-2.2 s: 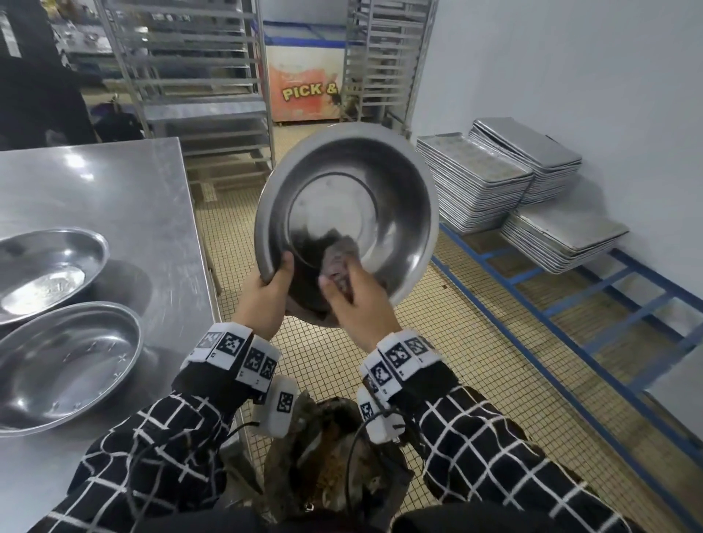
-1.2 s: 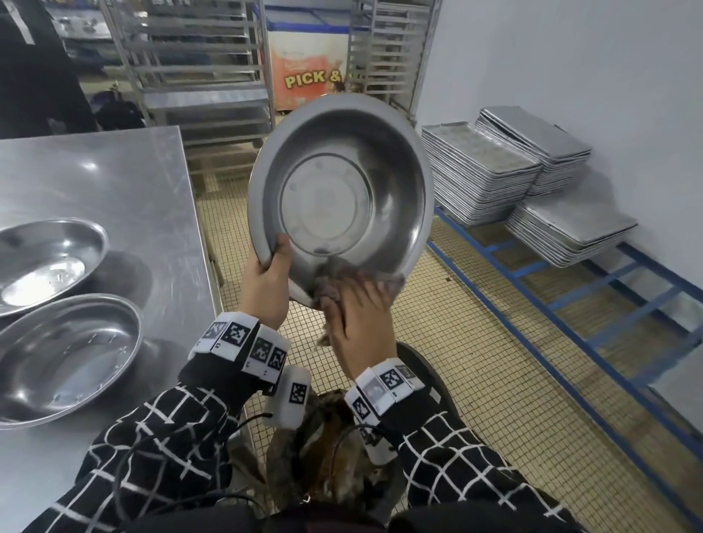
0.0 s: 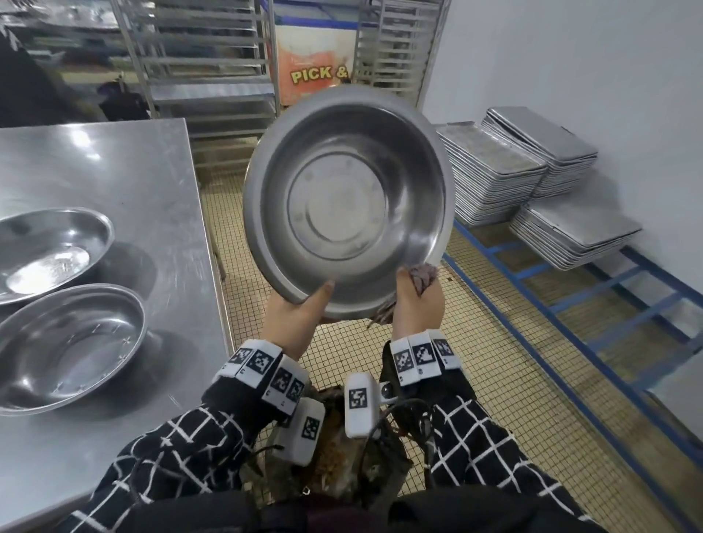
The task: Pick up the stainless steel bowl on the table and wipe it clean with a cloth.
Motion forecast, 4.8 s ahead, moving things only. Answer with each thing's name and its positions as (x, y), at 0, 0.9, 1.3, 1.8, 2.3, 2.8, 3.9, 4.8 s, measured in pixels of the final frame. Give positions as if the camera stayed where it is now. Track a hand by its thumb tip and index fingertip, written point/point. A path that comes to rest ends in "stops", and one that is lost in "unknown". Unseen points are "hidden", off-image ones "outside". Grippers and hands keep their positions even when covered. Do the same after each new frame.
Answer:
large stainless steel bowl: (348, 202) (349, 232) (348, 220) (341, 245) (340, 276) (320, 179) (335, 223) (333, 237)
grey-pink cloth: (415, 281) (352, 283) (347, 281) (415, 251) (420, 262) (402, 266) (377, 236) (406, 217)
left hand: (331, 282)/(328, 274) (292, 238)/(298, 233) (292, 231)/(296, 229) (290, 247)/(295, 250) (284, 269)/(279, 257) (305, 267)/(300, 261) (279, 231)/(283, 222) (281, 246)/(285, 251)
right hand: (400, 270)/(405, 268) (330, 306)/(329, 282) (326, 295)/(320, 289) (396, 278)/(419, 246) (406, 268)/(410, 267) (383, 252)/(387, 251) (351, 268)/(354, 244) (398, 235)/(418, 207)

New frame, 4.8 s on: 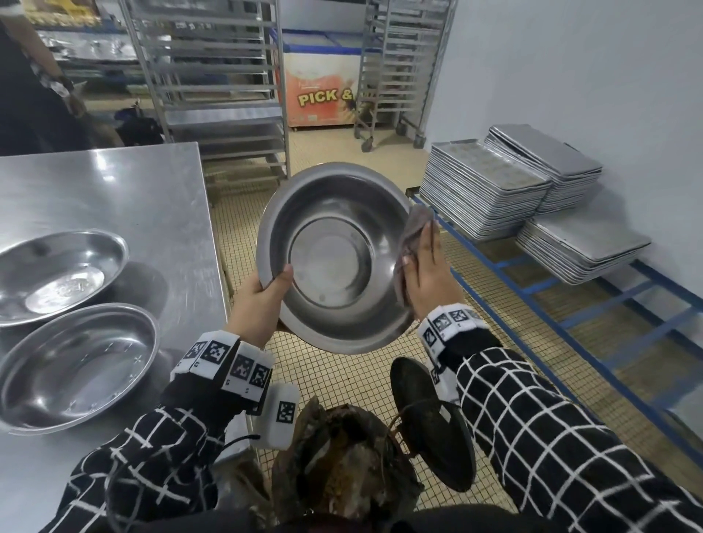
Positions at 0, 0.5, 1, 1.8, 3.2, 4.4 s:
large stainless steel bowl: (341, 257) (345, 285) (360, 288) (368, 274) (360, 272) (382, 237)
grey-pink cloth: (412, 236) (418, 270) (434, 281) (440, 298) (432, 301) (440, 292)
left hand: (290, 267)/(294, 271) (288, 275)/(294, 281) (316, 291)/(306, 288) (317, 285)/(333, 289) (297, 274)/(320, 281) (353, 292)/(374, 313)
right hand: (404, 254)/(424, 227) (418, 260)/(422, 270) (431, 275)/(436, 277) (438, 290)/(440, 289) (441, 283)/(441, 284) (448, 278)/(458, 272)

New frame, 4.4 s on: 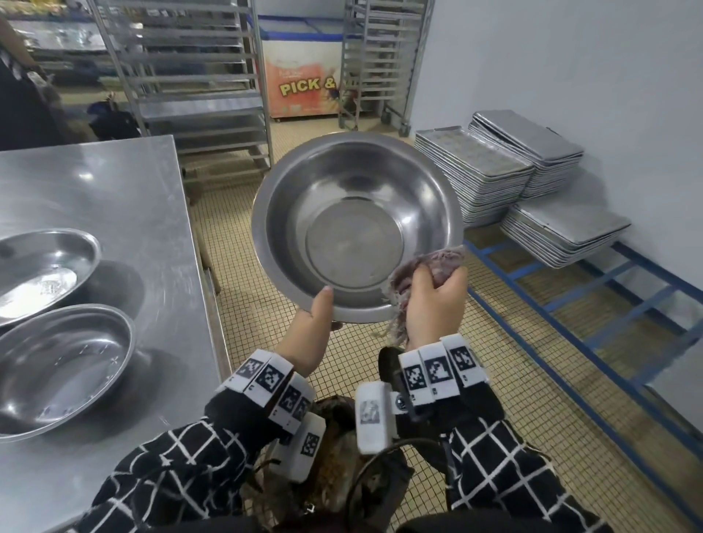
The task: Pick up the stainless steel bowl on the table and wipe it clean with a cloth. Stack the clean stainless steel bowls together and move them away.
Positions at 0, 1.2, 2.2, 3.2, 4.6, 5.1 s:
large stainless steel bowl: (357, 226) (330, 234) (225, 315) outside outside outside
grey-pink cloth: (417, 279) (382, 292) (317, 360) outside hidden hidden
left hand: (328, 282)/(353, 303) (301, 287)/(328, 305) (95, 364)/(140, 358) outside outside outside
right hand: (424, 265)/(435, 259) (373, 282)/(390, 277) (281, 355)/(294, 339) outside outside outside

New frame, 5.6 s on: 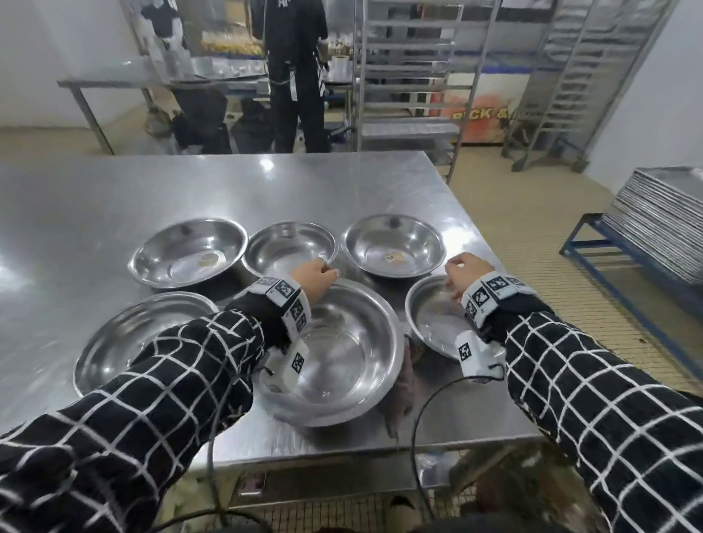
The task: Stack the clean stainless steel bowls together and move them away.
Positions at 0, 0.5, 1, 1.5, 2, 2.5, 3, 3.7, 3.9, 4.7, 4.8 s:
steel bowl with sticker: (393, 246) (393, 246) (397, 240) (390, 221) (333, 291) (322, 337) (329, 343) (338, 377) stops
steel bowl with sticker: (188, 253) (188, 253) (188, 253) (188, 253) (188, 253) (188, 253) (188, 253) (188, 253) (188, 253) (188, 233) (194, 223)
left hand: (336, 270)/(332, 277) (359, 246)/(349, 254) (360, 243)/(355, 250) (336, 212)/(337, 230) (252, 281)/(244, 313) (240, 338)/(226, 369) (242, 337)/(230, 361) (116, 282)/(112, 296) (119, 273)/(117, 290) (142, 256)/(135, 262) (145, 246)/(138, 253)
right hand: (448, 265)/(446, 266) (453, 235)/(454, 237) (439, 231)/(445, 240) (451, 202)/(451, 214) (404, 282)/(406, 291) (383, 321)/(392, 335) (379, 303)/(391, 318) (231, 257)/(232, 261) (223, 254)/(225, 261) (227, 239)/(224, 240) (231, 230)/(230, 231)

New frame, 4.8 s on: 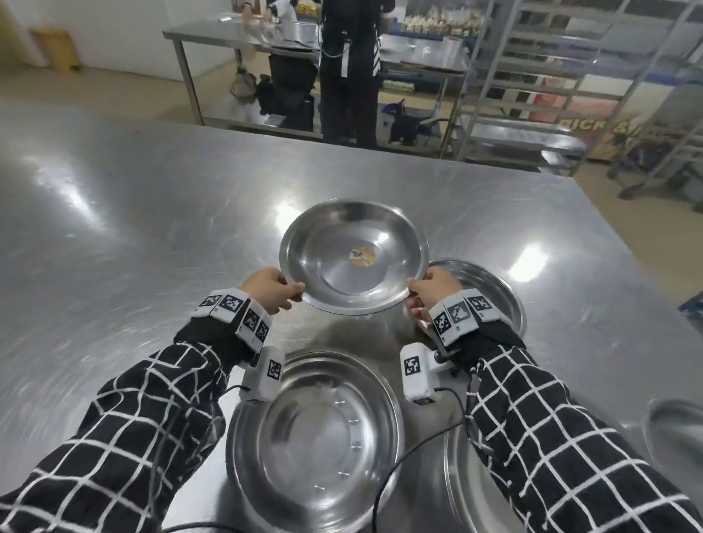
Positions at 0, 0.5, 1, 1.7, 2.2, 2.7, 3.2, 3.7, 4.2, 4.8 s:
steel bowl with sticker: (354, 256) (464, 275) (533, 412) (498, 443) (500, 477) stops
small steel bowl: (483, 291) (483, 291) (483, 291) (483, 291) (483, 291) (483, 291) (480, 286) (565, 313) (621, 486) (587, 511)
left hand: (304, 283)/(298, 293) (422, 315)/(411, 325) (541, 518)/outside outside (470, 377)/(454, 399) (422, 306)/(408, 314) (425, 294)/(420, 297) (488, 307)/(483, 319) (541, 502)/(528, 530) (518, 531)/outside
right hand: (411, 282)/(410, 285) (568, 335)/(573, 338) outside outside (670, 370)/(657, 378) (532, 297)/(530, 304) (526, 281)/(528, 283) (621, 295)/(614, 299) (666, 431)/(658, 431) (648, 463)/(643, 458)

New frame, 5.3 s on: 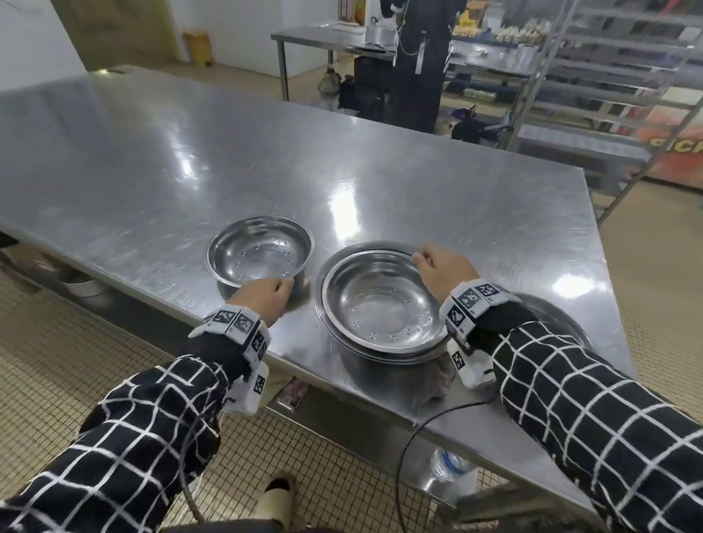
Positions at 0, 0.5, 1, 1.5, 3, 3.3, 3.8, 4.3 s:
small steel bowl: (259, 251) (262, 255) (266, 255) (318, 198) (381, 296) (392, 306) stops
small steel bowl: (555, 319) (555, 319) (555, 319) (555, 319) (555, 319) (555, 319) (555, 319) (540, 345)
left hand: (284, 278)/(279, 300) (208, 255)/(196, 261) (217, 248)/(212, 263) (264, 188)/(261, 208) (351, 256)/(332, 260) (404, 270)/(385, 281) (502, 344)/(479, 364) (507, 350)/(481, 358)
right hand: (411, 251)/(416, 263) (314, 222)/(320, 222) (308, 243)/(316, 249) (369, 184)/(373, 193) (454, 304)/(454, 324) (520, 329)/(507, 344) (615, 382)/(606, 389) (584, 364)/(583, 373)

